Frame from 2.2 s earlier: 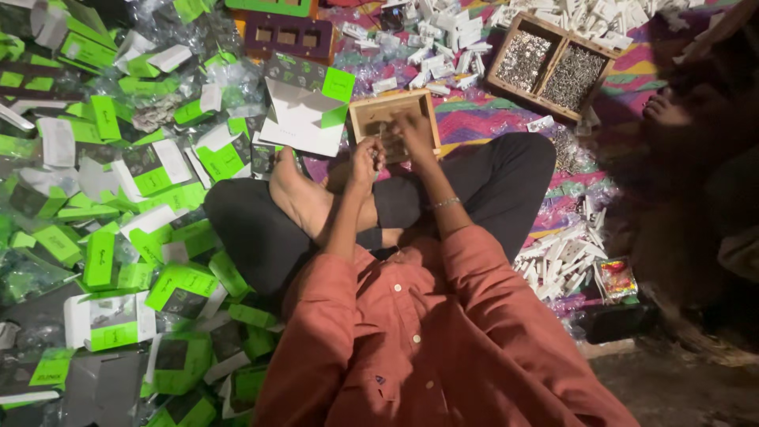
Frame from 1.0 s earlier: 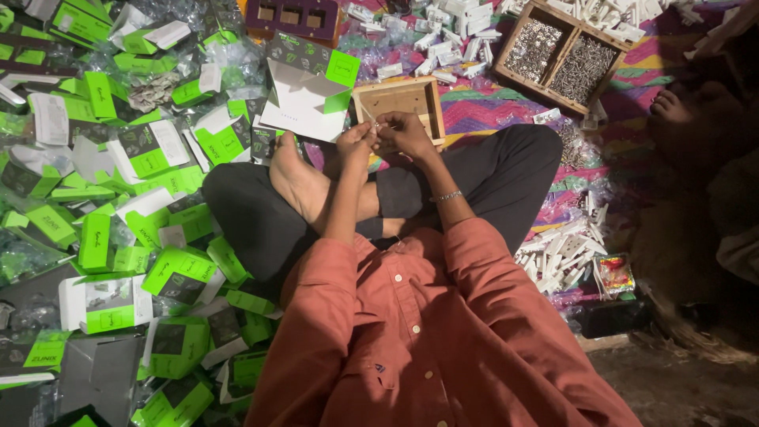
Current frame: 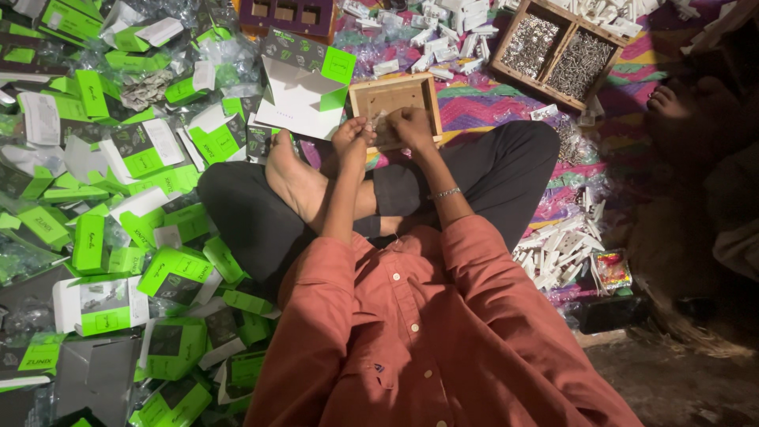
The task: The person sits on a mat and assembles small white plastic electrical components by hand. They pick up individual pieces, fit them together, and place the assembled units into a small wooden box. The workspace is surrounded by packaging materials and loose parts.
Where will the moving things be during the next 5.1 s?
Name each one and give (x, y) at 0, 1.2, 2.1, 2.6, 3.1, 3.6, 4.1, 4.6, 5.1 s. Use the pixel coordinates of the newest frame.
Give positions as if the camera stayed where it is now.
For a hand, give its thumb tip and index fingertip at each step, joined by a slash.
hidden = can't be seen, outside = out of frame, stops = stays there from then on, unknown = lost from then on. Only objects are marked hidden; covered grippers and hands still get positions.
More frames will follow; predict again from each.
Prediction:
small white plastic component: (372, 121) (339, 125) hidden hidden hidden hidden hidden hidden hidden
small white plastic component: hidden hidden (440, 81) (434, 76) (438, 84) (423, 50) (400, 18) outside outside
left hand: (375, 114)/(369, 104) (339, 115)/(320, 104) (443, 73)/(444, 72) (438, 61)/(437, 64) (444, 71)/(447, 71) (431, 44)/(432, 44) (408, 6)/(409, 18) outside outside
right hand: (378, 103)/(376, 113) (390, 116)/(395, 107) (436, 70)/(432, 63) (430, 60)/(427, 62) (439, 73)/(437, 69) (421, 35)/(420, 45) (398, 7)/(395, 25) outside outside

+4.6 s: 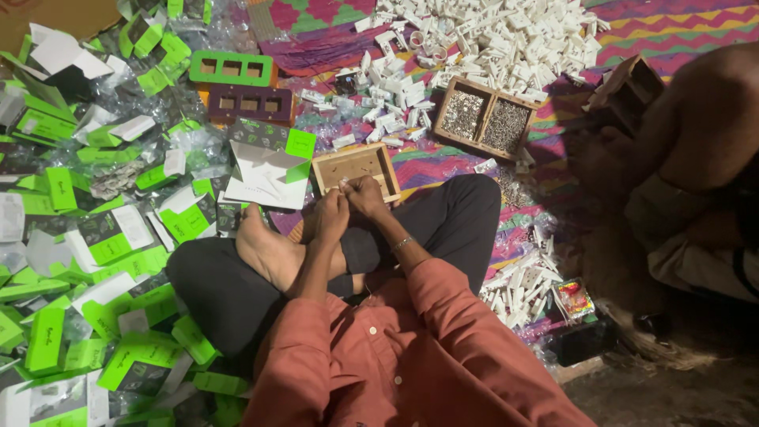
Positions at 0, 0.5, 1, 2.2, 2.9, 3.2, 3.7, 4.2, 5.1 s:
small open wooden box: (356, 177) (356, 177) (356, 177) (333, 179) (279, 160) stops
small white plastic component: (343, 187) (344, 184) (342, 175) hidden (302, 182) (273, 197) (235, 183) (199, 166) (162, 150)
left hand: (344, 188)/(343, 192) (350, 189)/(349, 194) (345, 176)/(346, 174) (359, 263)/(351, 264) (306, 176)/(306, 175) (269, 193)/(275, 181) (240, 182)/(240, 169) (209, 166)/(218, 170) (175, 148)/(183, 156)
right hand: (336, 178)/(342, 189) (336, 165)/(344, 185) (328, 161)/(335, 168) (337, 145)/(338, 130) (380, 145)/(386, 133) (340, 171)/(345, 158) (224, 180)/(226, 174) (194, 161)/(193, 146) (157, 152)/(163, 163)

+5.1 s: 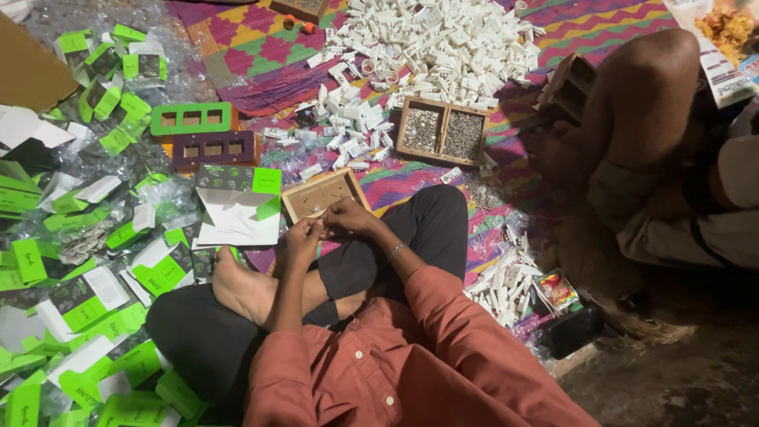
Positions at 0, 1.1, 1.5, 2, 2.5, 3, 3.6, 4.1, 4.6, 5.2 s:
small white plastic component: (318, 217) (304, 217) (296, 211) (291, 211) (290, 212) (294, 207) (292, 214) (288, 221) (280, 222) (270, 226)
left hand: (324, 215)/(327, 218) (313, 215)/(316, 218) (300, 212)/(308, 208) (299, 209)/(302, 215) (298, 212)/(302, 212) (298, 205)/(304, 212) (296, 212)/(300, 217) (292, 217)/(295, 218) (278, 220)/(281, 224) (276, 220)/(280, 221)
right hand: (320, 219)/(321, 225) (305, 221)/(303, 224) (296, 214)/(297, 216) (289, 216)/(288, 218) (289, 218)/(290, 218) (292, 218)/(295, 216) (286, 226)/(295, 220) (286, 229)/(293, 225) (277, 229)/(281, 223) (273, 227)/(276, 229)

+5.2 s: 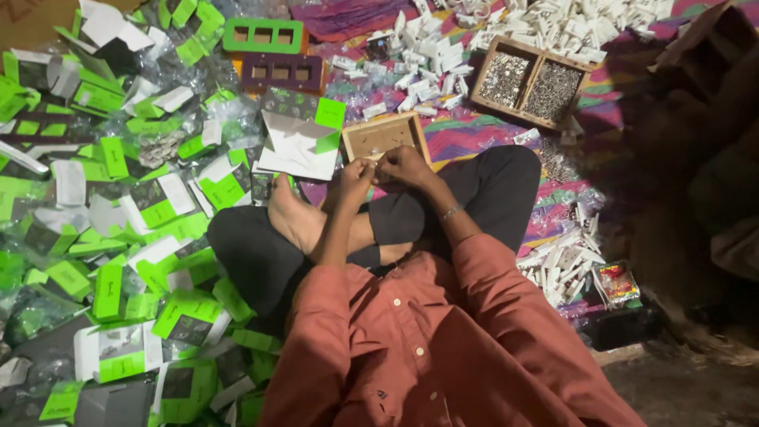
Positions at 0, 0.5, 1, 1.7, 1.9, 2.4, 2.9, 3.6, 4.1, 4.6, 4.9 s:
small white plastic component: (374, 160) (375, 167) (367, 172) (356, 171) (355, 172) (343, 172) (350, 175) (347, 180) (350, 177) (349, 180) (348, 183)
left hand: (379, 156)/(382, 157) (378, 161)/(382, 166) (370, 167)/(371, 170) (359, 168)/(360, 171) (357, 169)/(360, 173) (344, 165)/(345, 167) (355, 178)/(355, 169) (350, 182)/(354, 175) (349, 177)/(354, 177) (349, 180)/(351, 183) (349, 180)/(352, 183)
right hand: (377, 162)/(378, 164) (373, 171)/(378, 168) (366, 180)/(374, 174) (353, 179)/(357, 175) (350, 180)/(358, 180) (356, 171)/(368, 169) (344, 181)/(343, 182) (344, 187)/(342, 183) (342, 183)/(341, 182) (346, 185)/(355, 189) (345, 192)/(350, 194)

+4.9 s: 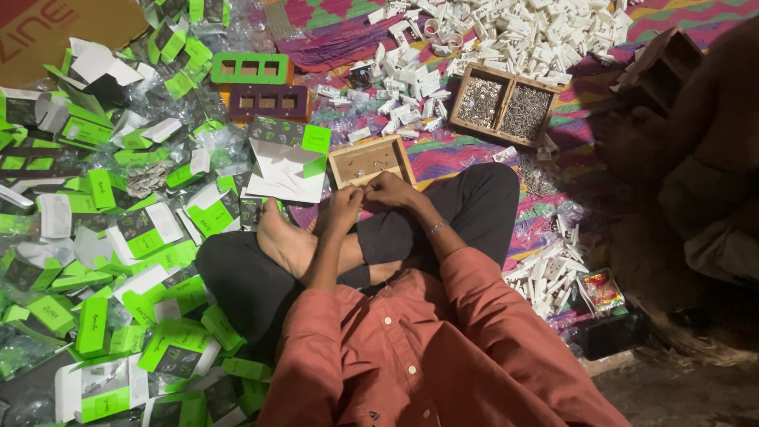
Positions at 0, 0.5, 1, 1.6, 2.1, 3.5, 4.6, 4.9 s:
small white plastic component: (363, 187) (364, 185) (362, 183) (362, 184) (356, 176) (349, 170) (315, 164) hidden
left hand: (363, 184)/(365, 188) (365, 185)/(363, 190) (364, 182)/(365, 188) (365, 185)/(368, 192) (362, 178)/(365, 177) (349, 166)/(352, 172) (320, 167)/(313, 159) (360, 160)/(356, 153)
right hand: (362, 195)/(365, 197) (363, 193)/(364, 190) (362, 189)/(366, 195) (361, 190)/(365, 190) (360, 177)/(357, 175) (355, 172)/(358, 171) (350, 169)/(362, 173) (351, 157)/(349, 162)

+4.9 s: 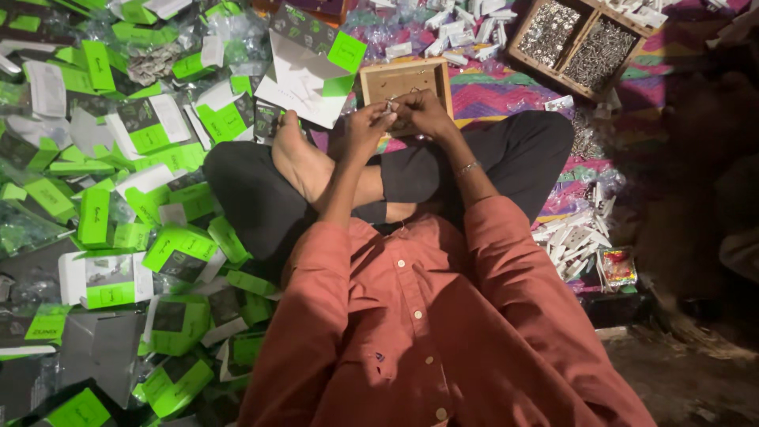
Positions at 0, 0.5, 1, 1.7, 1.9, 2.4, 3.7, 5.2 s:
small open wooden box: (406, 95) (406, 95) (406, 95) (406, 95) (406, 95) (406, 95) (397, 88) (393, 81)
small white plastic component: (390, 107) (395, 99) (388, 99) (378, 102) (377, 104) (405, 95) (380, 111) (382, 111)
left hand: (397, 109)/(393, 99) (402, 108)/(400, 112) (394, 113)/(395, 118) (386, 106)/(395, 106) (382, 102)/(389, 109) (403, 105)/(405, 101) (386, 105)/(381, 105) (385, 103)/(380, 102)
right hand: (387, 104)/(384, 109) (387, 91)/(392, 102) (381, 106)/(396, 104) (370, 97)/(367, 111) (374, 100)/(364, 100) (403, 85)/(395, 102) (438, 59)/(441, 57) (379, 121)/(386, 112)

